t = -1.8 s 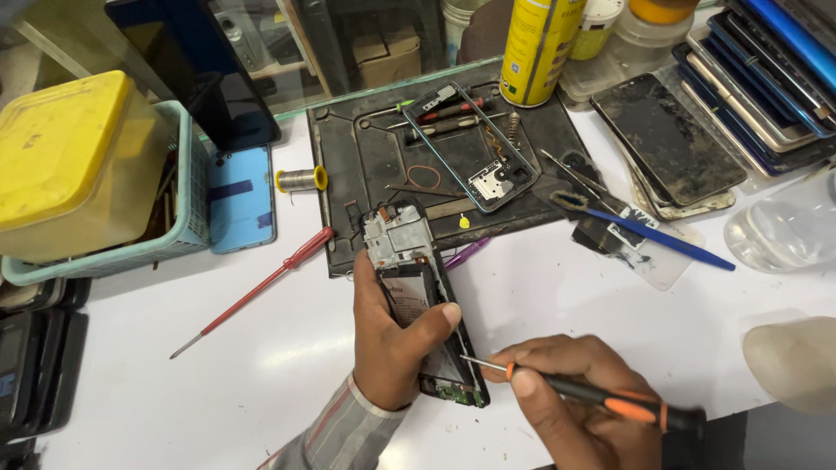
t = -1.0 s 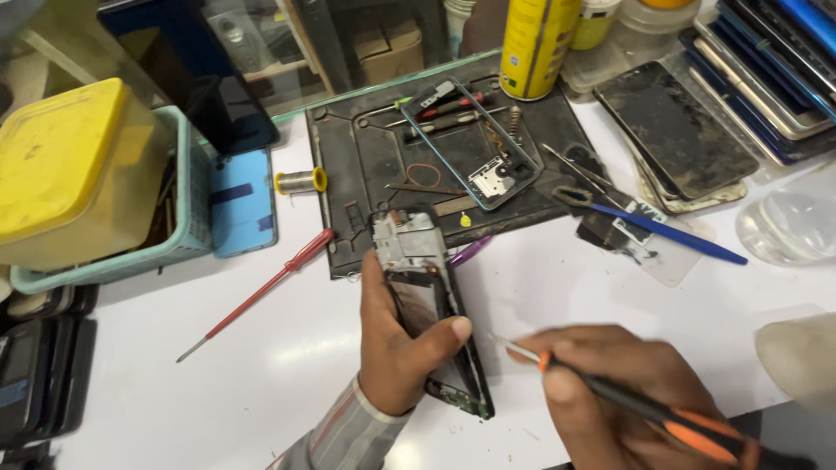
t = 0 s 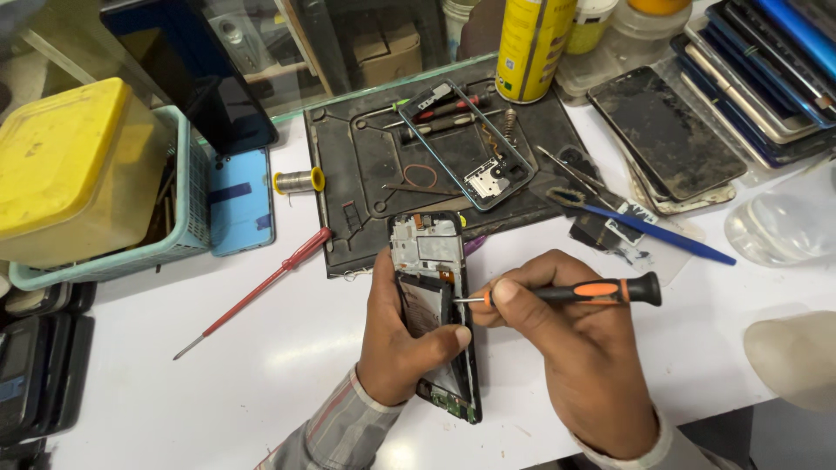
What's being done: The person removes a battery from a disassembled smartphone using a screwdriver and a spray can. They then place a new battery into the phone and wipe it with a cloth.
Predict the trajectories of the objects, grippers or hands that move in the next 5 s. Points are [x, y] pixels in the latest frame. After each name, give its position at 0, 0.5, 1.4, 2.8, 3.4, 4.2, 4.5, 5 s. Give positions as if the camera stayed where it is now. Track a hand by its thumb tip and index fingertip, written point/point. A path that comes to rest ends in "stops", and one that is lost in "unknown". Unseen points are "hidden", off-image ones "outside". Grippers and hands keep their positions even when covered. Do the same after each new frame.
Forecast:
disassembled smartphone: [435, 313] [425, 286] [401, 270] [425, 287] [427, 286] [423, 284] [425, 285] [440, 286]
orange and black screwdriver: [562, 294] [527, 275] [454, 295] stops
yellow spray can: [533, 47] [533, 47] [533, 47] [650, 413] [592, 396] [610, 394] [615, 395] [623, 390]
silver and black phone battery: [432, 329] [427, 302] [407, 286] [430, 309] [433, 309] [430, 308] [431, 308] [443, 302]
left hand: [458, 332]/[429, 247] [477, 303]/[401, 238] [415, 257]/[395, 209] [425, 279]/[420, 212] [416, 272]/[412, 224] [426, 275]/[404, 235] [421, 274]/[408, 233] [414, 259]/[429, 231]
right hand: [511, 291]/[501, 294] [512, 279]/[543, 300] outside [641, 407]/[658, 216] [521, 384]/[469, 270] [523, 384]/[471, 266] [529, 385]/[474, 266] [541, 381]/[480, 263]

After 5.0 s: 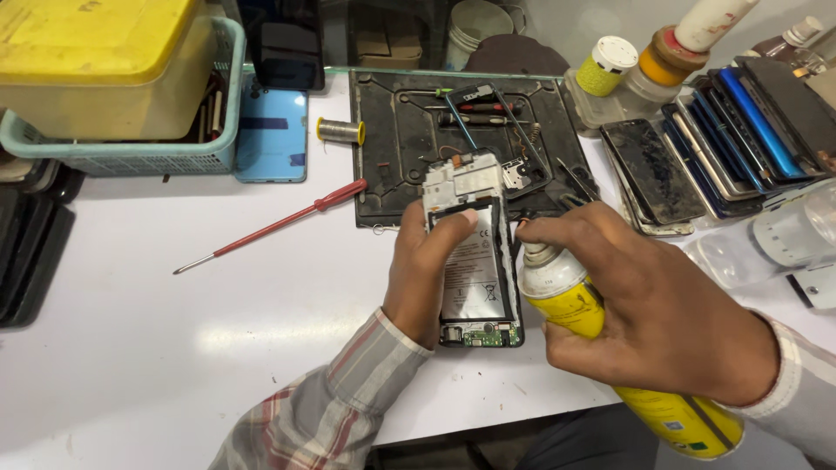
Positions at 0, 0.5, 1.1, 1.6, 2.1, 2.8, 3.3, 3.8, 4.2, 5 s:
disassembled smartphone: [473, 251] [483, 272] [483, 270] [479, 263] [479, 263] [466, 251] [460, 248] [457, 244] [446, 229] [441, 234]
yellow spray can: [624, 347] [636, 336] [638, 338] [640, 359] [641, 360] hidden hidden [581, 67] stops
silver and black phone battery: [473, 265] [478, 283] [479, 281] [476, 273] [475, 273] [463, 262] [458, 261] [457, 257] [451, 246] [453, 255]
left hand: [466, 218]/[466, 204] [475, 223]/[483, 228] [474, 222]/[483, 226] [469, 215]/[481, 218] [467, 215]/[479, 218] [452, 210]/[462, 207] [442, 210]/[458, 200] [439, 211]/[446, 201] [418, 204]/[428, 197] [383, 200]/[464, 191]
right hand: [558, 336]/[530, 229] [569, 323]/[537, 217] [565, 323]/[537, 217] [568, 344]/[536, 239] [570, 344]/[537, 237] unknown

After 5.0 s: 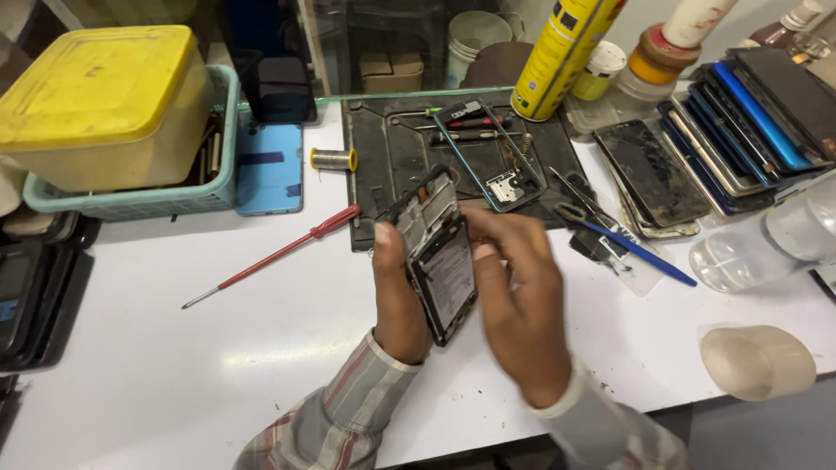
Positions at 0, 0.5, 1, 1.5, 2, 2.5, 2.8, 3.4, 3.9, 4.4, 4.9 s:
disassembled smartphone: [432, 255] [430, 251] [447, 260] [457, 270] [458, 271] [421, 254] [430, 262] [431, 259] [448, 268] [463, 278] [500, 339]
silver and black phone battery: [445, 274] [446, 260] [462, 274] [474, 283] [476, 285] [442, 274] [453, 280] [454, 274] [466, 286] [482, 297] [475, 296]
left hand: [372, 226]/[455, 209] [404, 278]/[454, 229] [418, 295]/[468, 244] [432, 311]/[477, 249] [432, 316]/[477, 253] [388, 283]/[439, 229] [405, 299]/[453, 234] [397, 291]/[456, 231] [403, 299]/[464, 249] [425, 307]/[483, 248] [466, 386]/[512, 270]
right hand: [489, 250]/[476, 214] [488, 239]/[459, 228] [502, 230]/[473, 259] [493, 248]/[492, 269] [523, 244]/[498, 272] [489, 258]/[462, 233] [503, 240]/[467, 258] [507, 244]/[471, 244] [525, 231]/[493, 278] [540, 242]/[509, 289] [582, 309]/[520, 298]

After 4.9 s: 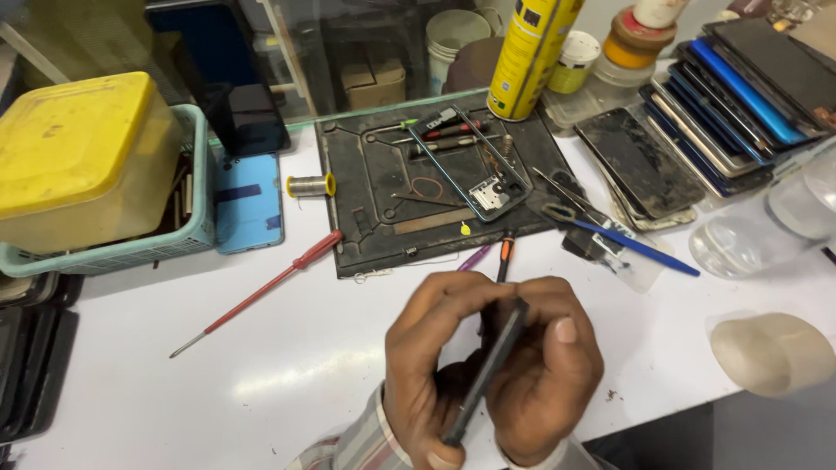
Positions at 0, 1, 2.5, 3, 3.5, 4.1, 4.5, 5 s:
disassembled smartphone: [489, 366] [434, 286] [464, 259] [468, 261] [420, 281] [426, 273] [431, 247] [445, 244]
silver and black phone battery: [462, 318] [447, 318] [465, 292] [462, 289] [432, 299] [438, 291] [439, 263] [457, 266]
left hand: [436, 445]/[496, 288] [393, 328]/[483, 265] [415, 284]/[476, 233] [404, 248]/[433, 246] [334, 220]/[377, 211] [335, 218]/[383, 205] [436, 260]/[408, 223] [441, 250]/[409, 223]
right hand: [574, 323]/[510, 314] [490, 245]/[470, 294] [494, 300]/[488, 277] [480, 317]/[495, 285] [476, 350]/[450, 277] [489, 339]/[437, 286] [485, 311]/[442, 273] [510, 275]/[450, 270]

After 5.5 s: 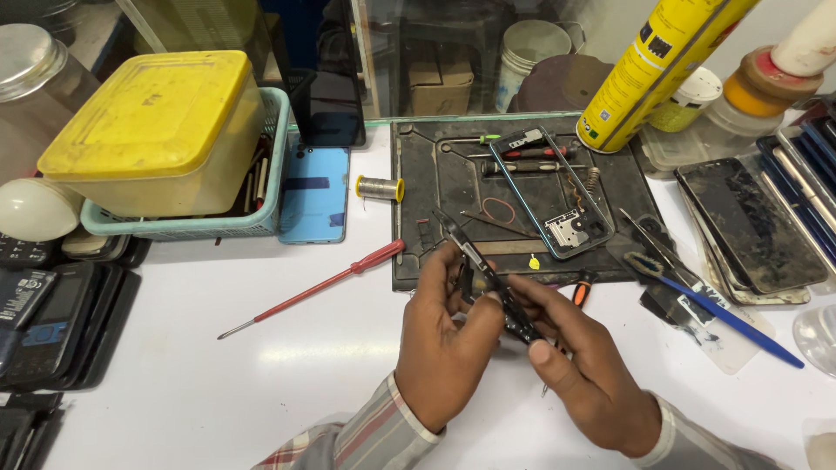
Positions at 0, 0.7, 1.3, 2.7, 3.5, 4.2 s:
disassembled smartphone: [496, 285] [488, 284] [490, 283] [507, 265] [520, 258] [513, 257]
silver and black phone battery: [475, 290] [464, 294] [490, 303] [498, 289] [512, 283] [506, 284]
left hand: [493, 298]/[470, 244] [485, 306]/[467, 257] [476, 272]/[473, 245] [505, 288]/[515, 256] [546, 305]/[522, 251] [530, 303]/[520, 264]
right hand: [535, 347]/[517, 284] [542, 340]/[524, 279] [507, 349]/[508, 275] [571, 317]/[529, 329] [577, 311]/[527, 329] [569, 314]/[521, 319]

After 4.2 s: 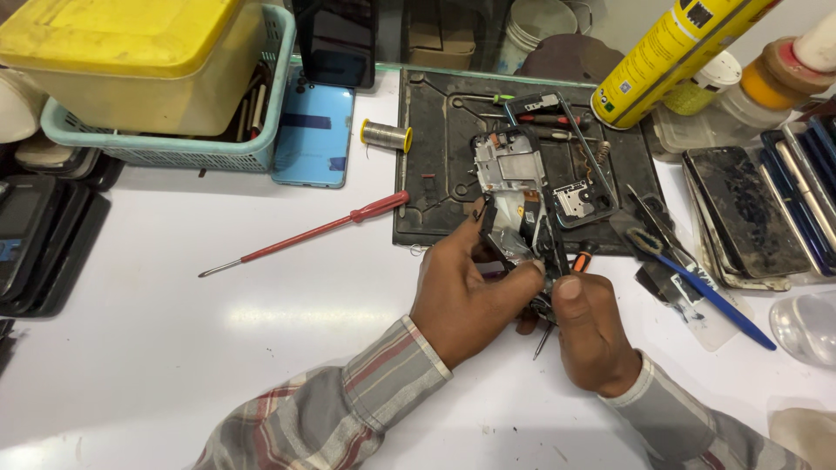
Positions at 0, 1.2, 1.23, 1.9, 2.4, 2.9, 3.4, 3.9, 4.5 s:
disassembled smartphone: [520, 219] [504, 187] [505, 187] [509, 218] [513, 219] [517, 211] [505, 198] [501, 206] [494, 203]
yellow spray can: [677, 60] [677, 60] [677, 60] [677, 60] [677, 60] [677, 60] [677, 60] [702, 8] outside
silver and black phone battery: [509, 245] [502, 217] [503, 216] [508, 241] [509, 242] [509, 237] [500, 229] [489, 234] [488, 232]
left hand: [536, 265]/[528, 226] [536, 218]/[512, 197] [541, 224]/[513, 199] [544, 258]/[524, 223] [538, 265]/[525, 230] [543, 265]/[519, 225] [520, 225]/[507, 210] [519, 230]/[491, 216] [514, 225]/[485, 214]
right hand: [571, 280]/[516, 285] [591, 251]/[517, 262] [591, 252]/[518, 262] [598, 277]/[538, 299] [600, 283]/[541, 307] [600, 283]/[533, 280] [706, 187]/[672, 173] outside outside

